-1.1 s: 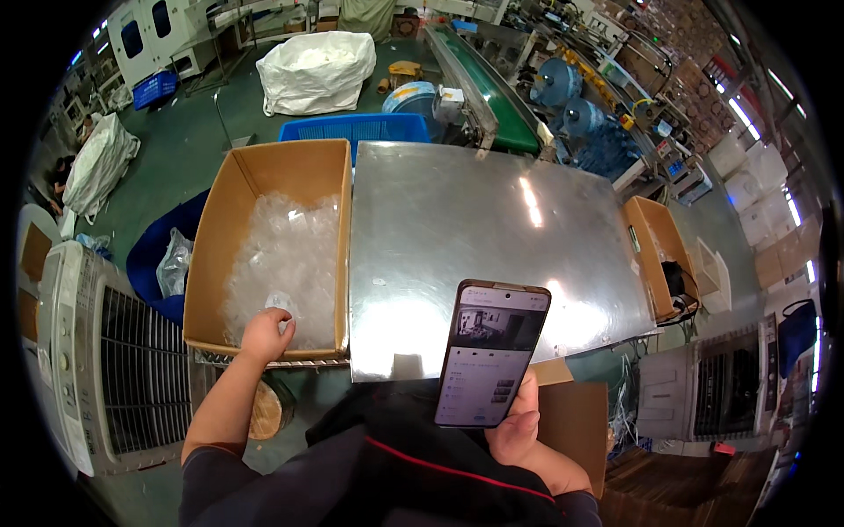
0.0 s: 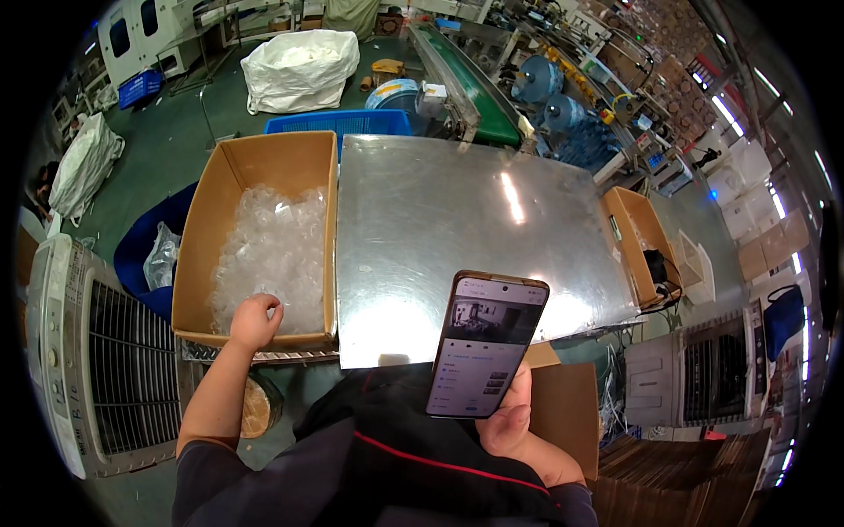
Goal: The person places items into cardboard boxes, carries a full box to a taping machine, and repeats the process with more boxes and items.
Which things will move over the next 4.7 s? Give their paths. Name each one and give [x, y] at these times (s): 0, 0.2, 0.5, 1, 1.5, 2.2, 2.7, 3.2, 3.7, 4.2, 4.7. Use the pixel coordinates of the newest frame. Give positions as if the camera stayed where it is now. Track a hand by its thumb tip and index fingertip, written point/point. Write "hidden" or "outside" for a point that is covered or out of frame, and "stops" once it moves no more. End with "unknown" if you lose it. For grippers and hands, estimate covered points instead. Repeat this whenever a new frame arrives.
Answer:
smartphone: [487, 344] [486, 345] [485, 344] [485, 344] [486, 350] [484, 353] [479, 347] [469, 339] [466, 336] stops
right hand: [525, 415]/[490, 356] [525, 416]/[489, 358] [526, 415]/[486, 359] [525, 416]/[488, 358] [524, 421]/[488, 362] [523, 420]/[487, 368] [505, 411]/[482, 364] [450, 402]/[474, 364] [443, 399]/[471, 362] stops

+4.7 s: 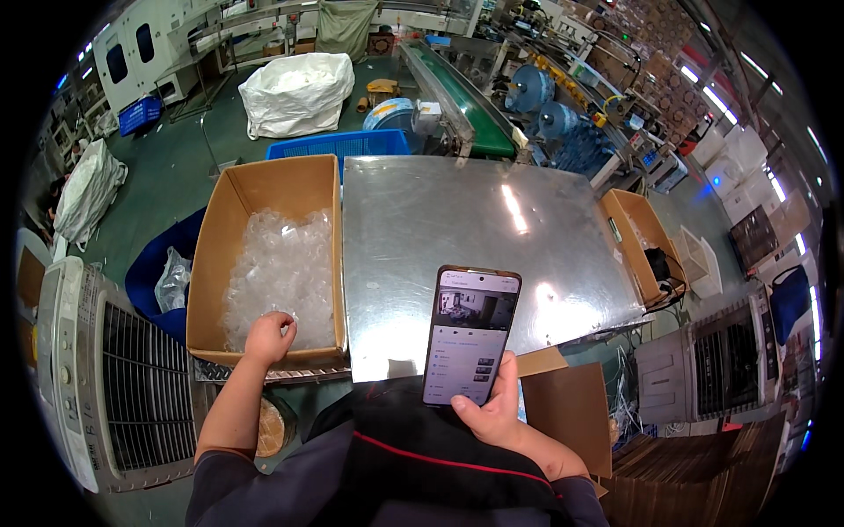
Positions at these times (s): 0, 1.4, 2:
clear plastic cap sleeve: [286, 324] [286, 324] [319, 328]
left hand: [293, 325]/[290, 326] [293, 326]/[289, 325] [326, 320]/[328, 320]

